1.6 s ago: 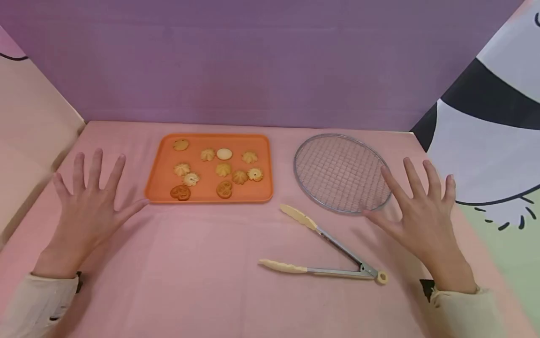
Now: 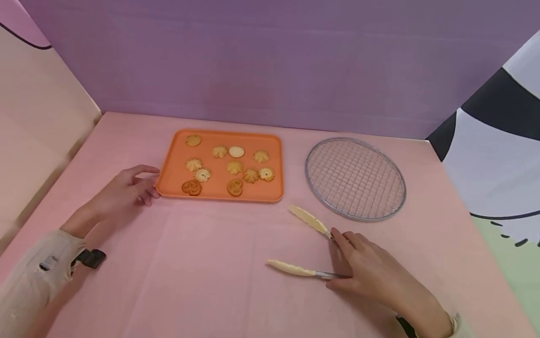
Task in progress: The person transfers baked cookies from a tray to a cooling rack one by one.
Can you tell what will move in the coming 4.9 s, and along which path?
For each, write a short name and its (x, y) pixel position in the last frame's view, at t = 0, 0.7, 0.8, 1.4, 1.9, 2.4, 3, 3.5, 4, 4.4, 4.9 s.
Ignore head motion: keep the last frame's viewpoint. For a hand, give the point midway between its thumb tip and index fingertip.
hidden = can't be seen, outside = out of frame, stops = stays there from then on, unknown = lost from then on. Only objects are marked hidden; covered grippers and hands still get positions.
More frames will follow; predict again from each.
metal tongs with cream tips: (329, 275) (328, 273) (328, 272) (327, 257) (332, 241) (333, 227) (326, 210) (319, 201) (309, 192) (305, 188) (305, 181)
right hand: (338, 253) (338, 252) (338, 250) (339, 238) (346, 222) (347, 212) (338, 199) (331, 192) (320, 186) (316, 183) (315, 182)

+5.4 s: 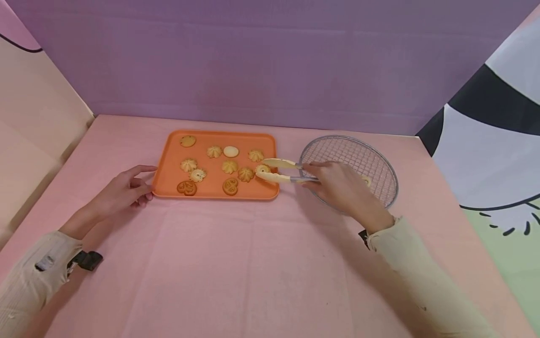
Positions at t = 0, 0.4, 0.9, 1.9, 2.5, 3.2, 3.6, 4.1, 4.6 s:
metal tongs with cream tips: (302, 178) (309, 181) (319, 182) (347, 168) (361, 160) (361, 160) (361, 161) (361, 163) (348, 169)
pale speckled flower cookie: (262, 170) (267, 169) (276, 169) (310, 150) (326, 143) (329, 143) stops
right hand: (312, 178) (318, 178) (327, 179) (356, 168) (370, 162) (370, 160) (370, 161) (371, 163) (360, 164)

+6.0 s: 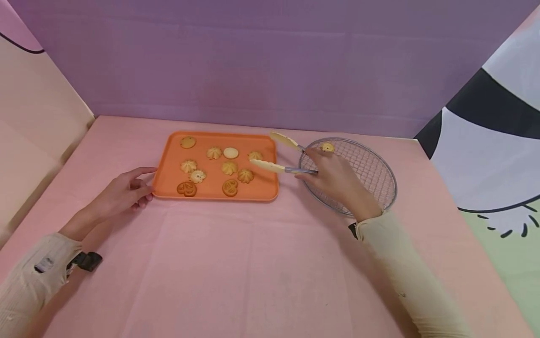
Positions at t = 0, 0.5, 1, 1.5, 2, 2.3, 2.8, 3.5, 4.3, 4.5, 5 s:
metal tongs with cream tips: (296, 170) (290, 170) (288, 167) (289, 169) (295, 171) (300, 173) (308, 175) (329, 176) (357, 166) (364, 165) (376, 166)
golden swirl cookie: (255, 155) (255, 155) (255, 155) (255, 157) (260, 158) (264, 159) (270, 160) (291, 155) (322, 145) (328, 143) (343, 145)
right hand: (309, 165) (302, 167) (299, 167) (299, 169) (305, 172) (310, 172) (318, 173) (340, 173) (368, 168) (373, 167) (384, 168)

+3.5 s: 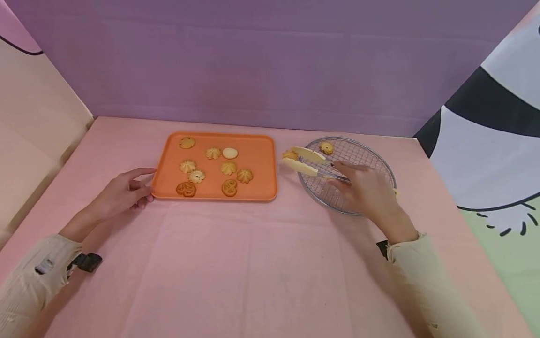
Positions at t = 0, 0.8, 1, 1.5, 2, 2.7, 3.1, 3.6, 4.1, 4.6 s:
metal tongs with cream tips: (328, 176) (356, 166) (363, 164) (375, 165) (379, 166) (378, 168) (380, 168) (371, 166) (353, 170) (331, 182)
golden swirl cookie: (290, 155) (320, 144) (327, 143) (341, 145) (348, 146) (347, 149) stops
right hand: (339, 173) (367, 167) (372, 166) (383, 167) (386, 167) (386, 168) (388, 166) (380, 164) (364, 170) (345, 174)

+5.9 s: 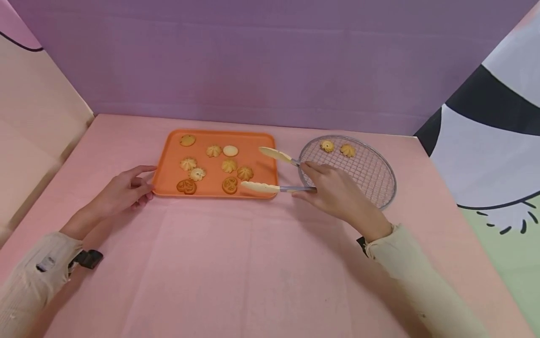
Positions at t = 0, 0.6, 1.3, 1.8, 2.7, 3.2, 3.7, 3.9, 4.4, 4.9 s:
metal tongs with cream tips: (292, 189) (286, 185) (281, 184) (282, 185) (291, 186) (308, 188) (328, 188) (336, 187) (344, 180) (343, 172)
dark golden swirl cookie: (245, 174) (245, 174) (244, 172) (245, 170) (253, 169) (268, 169) (287, 165) (295, 162) (307, 156) (310, 152)
right hand: (305, 181) (297, 180) (292, 181) (294, 182) (302, 182) (319, 185) (338, 184) (346, 183) (354, 179) (352, 173)

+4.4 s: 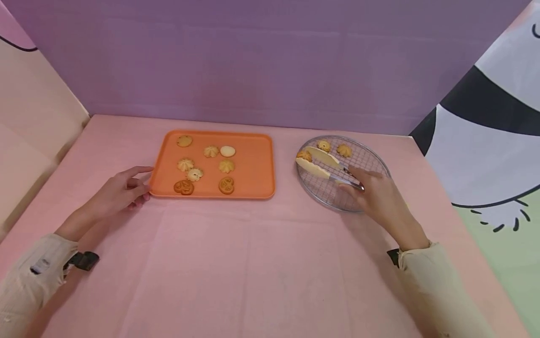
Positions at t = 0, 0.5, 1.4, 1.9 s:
metal tongs with cream tips: (341, 180) (339, 172) (341, 173) (343, 169)
right hand: (351, 179) (349, 172) (352, 171) (355, 167)

